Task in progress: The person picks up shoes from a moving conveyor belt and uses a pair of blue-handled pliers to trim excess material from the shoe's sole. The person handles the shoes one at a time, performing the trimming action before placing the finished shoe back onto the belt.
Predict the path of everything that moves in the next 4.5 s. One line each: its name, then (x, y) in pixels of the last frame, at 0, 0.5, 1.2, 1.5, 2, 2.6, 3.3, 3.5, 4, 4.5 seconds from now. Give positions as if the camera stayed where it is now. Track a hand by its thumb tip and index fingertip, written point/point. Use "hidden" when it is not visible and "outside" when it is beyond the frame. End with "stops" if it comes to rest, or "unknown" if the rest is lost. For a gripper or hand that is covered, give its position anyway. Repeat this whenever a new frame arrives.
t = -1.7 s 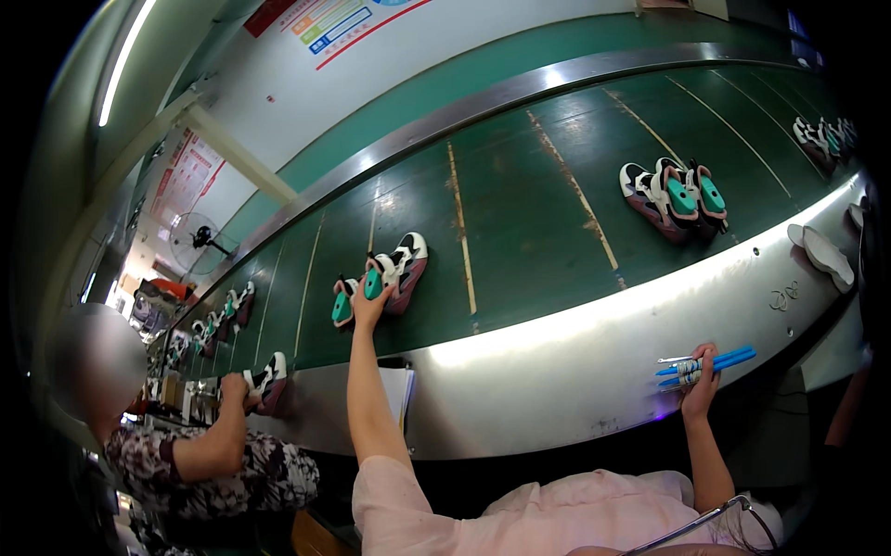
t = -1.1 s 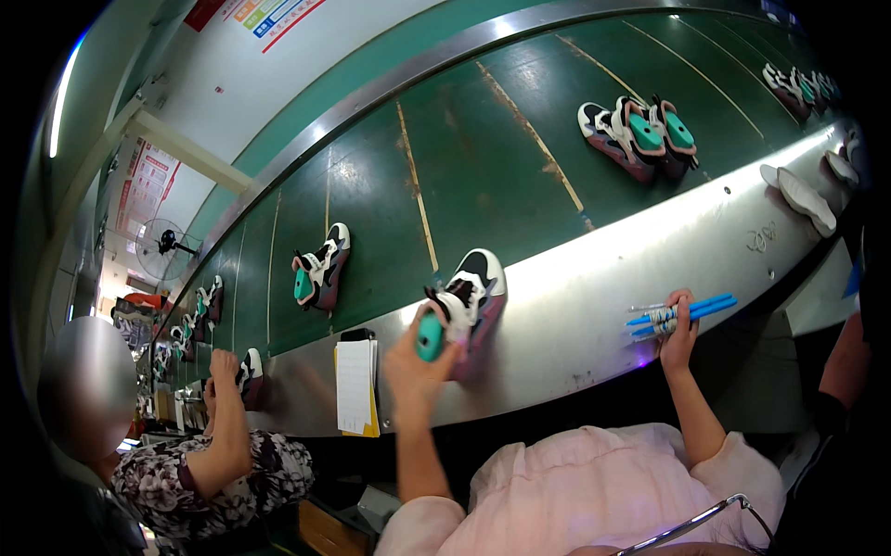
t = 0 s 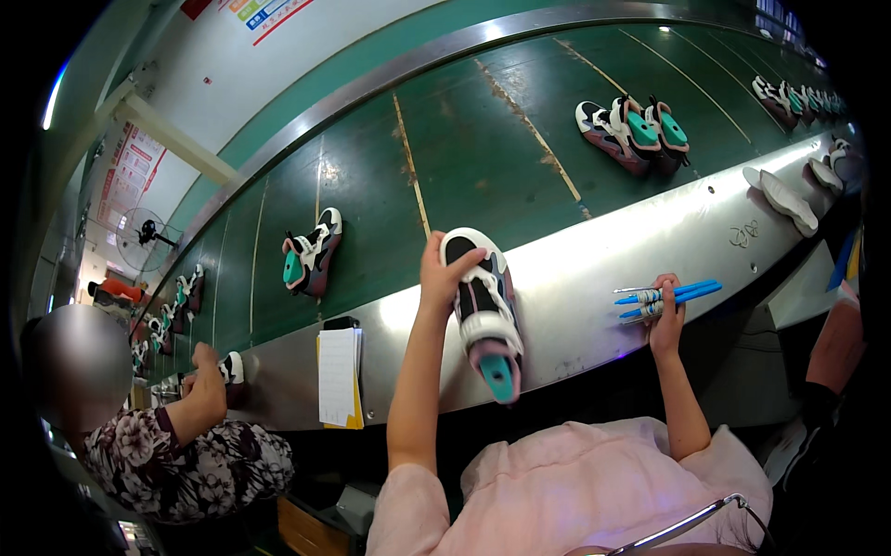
blue pens and metal dividers bundle: (663, 299) (649, 347) (587, 382) (591, 370) (640, 358) (596, 347) (628, 398) (607, 414) (586, 423) (573, 431)
sneaker with teal last: (484, 310) (518, 366) (509, 367) (511, 371) (472, 322) (487, 357) (488, 387) (483, 385) (466, 388) (453, 392)
left hand: (484, 254)/(462, 246) (542, 350)/(517, 317) (534, 350)/(506, 310) (532, 354)/(511, 315) (464, 276)/(442, 260) (497, 411)/(435, 379) (531, 428)/(484, 366) (525, 420)/(483, 362) (514, 430)/(463, 368) (507, 434)/(449, 369)
right hand: (669, 279)/(660, 289) (619, 360)/(663, 327) (546, 397)/(598, 378) (545, 384)/(591, 356) (625, 361)/(638, 337) (600, 326)/(591, 339) (628, 396)/(609, 393) (579, 429)/(572, 420) (557, 433)/(553, 425) (519, 451)/(523, 436)

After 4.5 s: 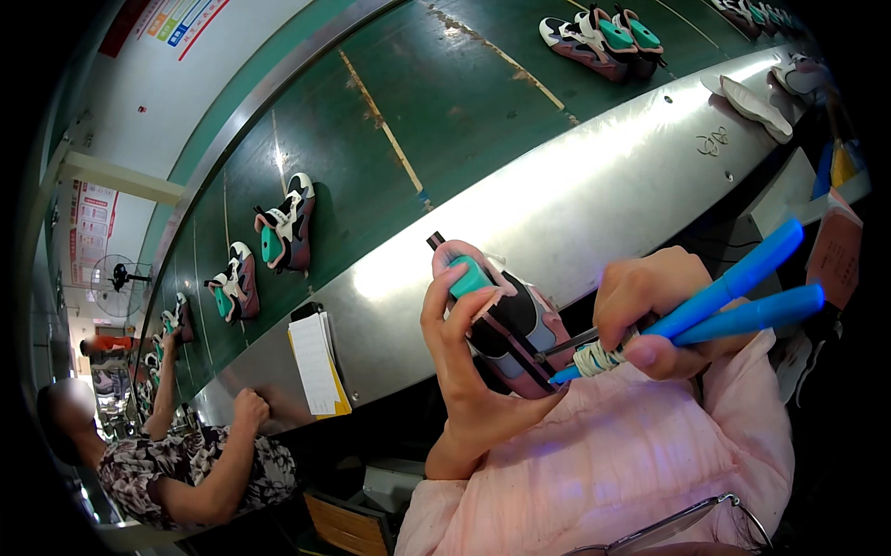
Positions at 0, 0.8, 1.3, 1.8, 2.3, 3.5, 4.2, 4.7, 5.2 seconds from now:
blue pens and metal dividers bundle: (675, 321) (676, 263) (648, 259) (634, 244) (608, 236) (584, 246) (575, 252) (578, 248) (539, 326)
sneaker with teal last: (501, 320) (514, 323) (507, 245) (478, 108) stops
sneaker with teal last: (284, 225) (284, 225) (284, 225) (284, 225) (293, 222) (425, 310) (425, 310) (423, 342) (428, 370)
left hand: (567, 360)/(489, 293) (544, 367)/(540, 353) (543, 322)/(538, 305) (376, 223)/(321, 206) (304, 237)/(273, 224) (447, 210)/(446, 199) (386, 222)/(383, 214) (422, 293)/(390, 264) (438, 348)/(394, 320)
right hand: (623, 365)/(612, 347) (688, 239)/(668, 251) (654, 233)/(644, 251) (637, 219)/(630, 237) (610, 211)/(603, 229) (588, 220)/(577, 239) (578, 223)/(567, 243) (578, 223)/(571, 232) (512, 338)/(557, 285)

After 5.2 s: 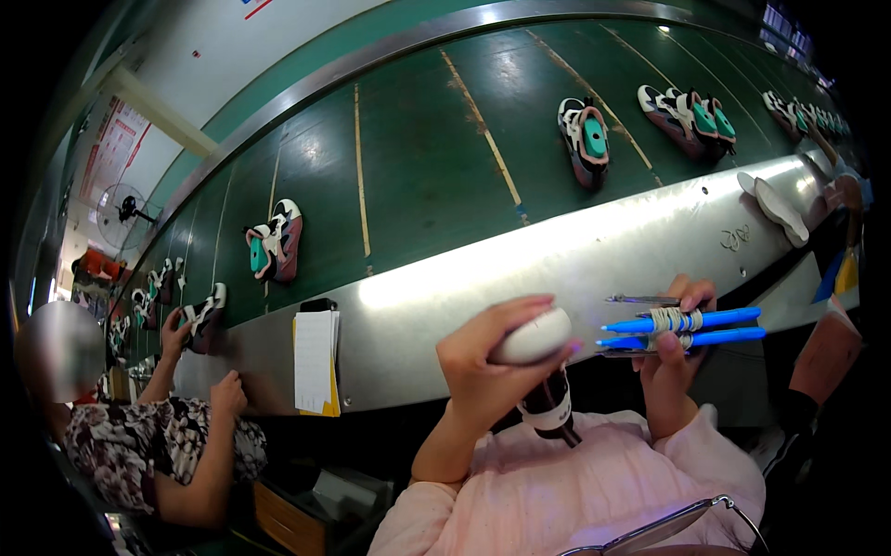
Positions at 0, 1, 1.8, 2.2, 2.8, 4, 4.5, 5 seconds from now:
blue pens and metal dividers bundle: (675, 328) (610, 374) (608, 370) (667, 386) (602, 352) (574, 461) (557, 463) (526, 495)
sneaker with teal last: (540, 368) (521, 361) (521, 364) (516, 361) (477, 352) (465, 387) (459, 390) (450, 388)
left hand: (569, 344)/(542, 309) (538, 333)/(516, 294) (536, 345)/(513, 309) (528, 324)/(493, 302) (454, 302)/(411, 274) (498, 437)/(449, 384) (485, 445)/(442, 390) (474, 440)/(429, 380)
right hand: (661, 334)/(685, 301) (558, 383)/(618, 361) (555, 377)/(612, 351) (638, 400)/(686, 364) (617, 328)/(601, 336) (559, 490)/(560, 451) (542, 494)/(546, 455) (493, 519)/(499, 480)

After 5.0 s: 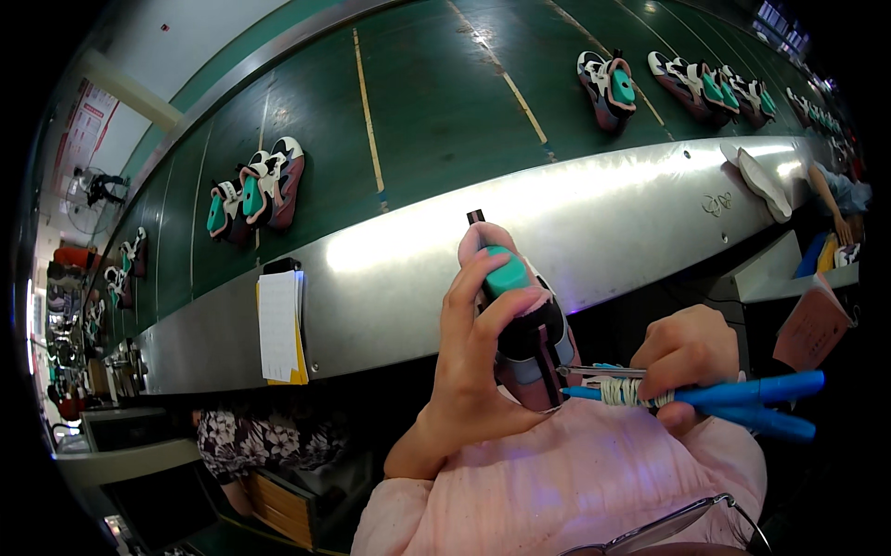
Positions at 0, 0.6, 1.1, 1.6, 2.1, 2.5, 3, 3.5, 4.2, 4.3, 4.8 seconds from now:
blue pens and metal dividers bundle: (675, 395) (686, 308) (664, 270) (628, 248) (608, 238) (607, 236) (609, 236) (592, 240) (602, 241) (613, 253) (537, 368)
sneaker with teal last: (518, 317) (520, 329) (550, 173) (575, 87) stops
sneaker with teal last: (273, 185) (273, 185) (273, 185) (273, 185) (276, 187) (320, 202) (418, 255) (421, 266) (455, 345) (461, 343) (455, 324)
left hand: (563, 368)/(538, 292) (541, 399)/(552, 393) (563, 260)/(588, 229) (634, 446)/(686, 425) (275, 197)/(238, 190) (307, 209)/(284, 184) (437, 307)/(367, 272) (383, 199)/(378, 207) (470, 318)/(446, 283) (477, 313)/(452, 276) (477, 297)/(449, 256)
right hand: (646, 433)/(638, 390) (702, 304)/(681, 297) (674, 252)/(658, 262) (633, 226)/(622, 239) (616, 215)/(603, 229) (614, 213)/(603, 227) (614, 215)/(602, 225) (599, 216)/(589, 230) (591, 235)/(598, 225) (598, 250)/(610, 232) (499, 384)/(567, 370)

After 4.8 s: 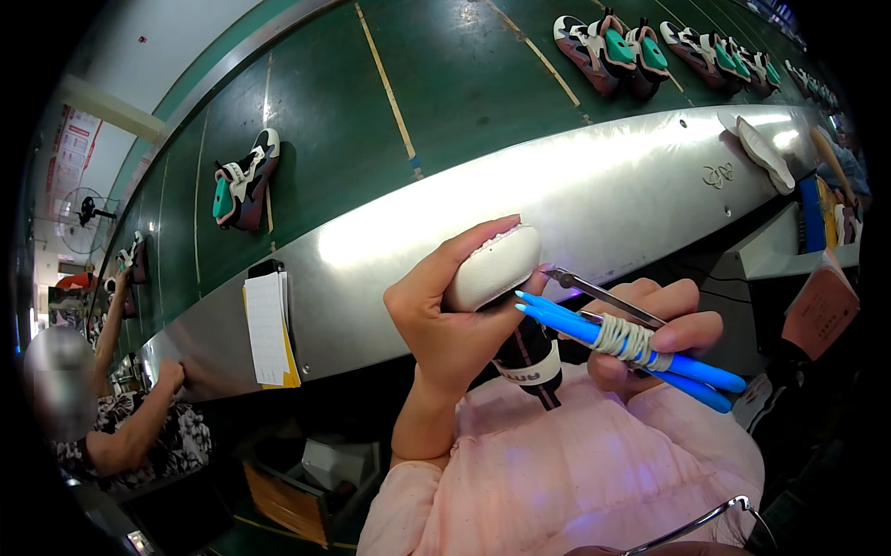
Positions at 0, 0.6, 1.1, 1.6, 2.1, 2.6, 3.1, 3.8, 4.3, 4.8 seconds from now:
blue pens and metal dividers bundle: (626, 342) (617, 346) (619, 326) (674, 325) (608, 299) (594, 296) (645, 389) (583, 457) (547, 513) (525, 543)
sneaker with teal last: (508, 299) (502, 308) (506, 308) (500, 315) (451, 280) (448, 299) (439, 363) (423, 376) (408, 381) (401, 385)
left hand: (540, 266)/(510, 220) (539, 283)/(500, 229) (532, 281)/(502, 232) (522, 281)/(485, 239) (409, 213)/(381, 215) (511, 368)/(523, 384) (488, 408)/(425, 359) (485, 418)/(404, 363) (475, 421)/(387, 363) (471, 422)/(388, 365)
right hand: (582, 364)/(660, 342) (566, 360)/(648, 346) (571, 343)/(653, 313) (654, 346)/(712, 281) (623, 263)/(605, 279) (606, 262)/(592, 276) (667, 385)/(626, 361) (547, 482)/(537, 442) (487, 546)/(501, 481) (475, 555)/(489, 513)

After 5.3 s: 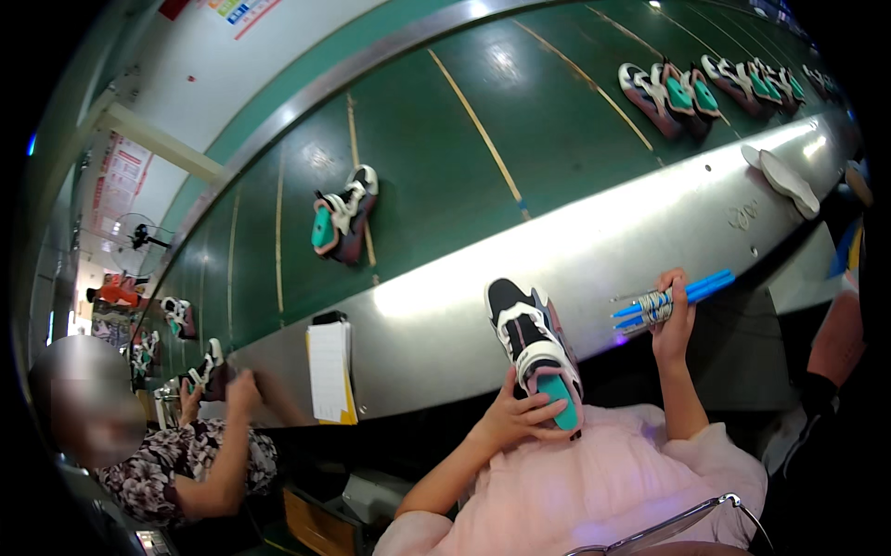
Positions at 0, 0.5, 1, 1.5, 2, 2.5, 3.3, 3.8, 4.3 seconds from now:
blue pens and metal dividers bundle: (664, 303) (652, 277) (634, 273) (633, 276) (635, 272) (635, 270) (636, 275) (641, 318) (587, 379)
sneaker with teal last: (535, 354) (483, 175) stops
sneaker with teal last: (344, 215) (344, 215) (369, 227) (462, 310) (451, 346) (451, 346) (469, 356) (504, 380) (496, 371)
left hand: (553, 412)/(571, 426) (442, 221)/(401, 186) (375, 239)/(348, 231) (489, 349)/(428, 333) outside (450, 241)/(434, 228) (491, 291)/(466, 265) (531, 351)/(504, 321) (526, 347)/(500, 313)
right hand: (681, 278)/(667, 290) (664, 253)/(652, 267) (644, 250)/(635, 265) (645, 251)/(634, 265) (644, 248)/(635, 260) (641, 248)/(634, 260) (643, 252)/(634, 263) (623, 323)/(650, 290) (546, 390)/(602, 372)

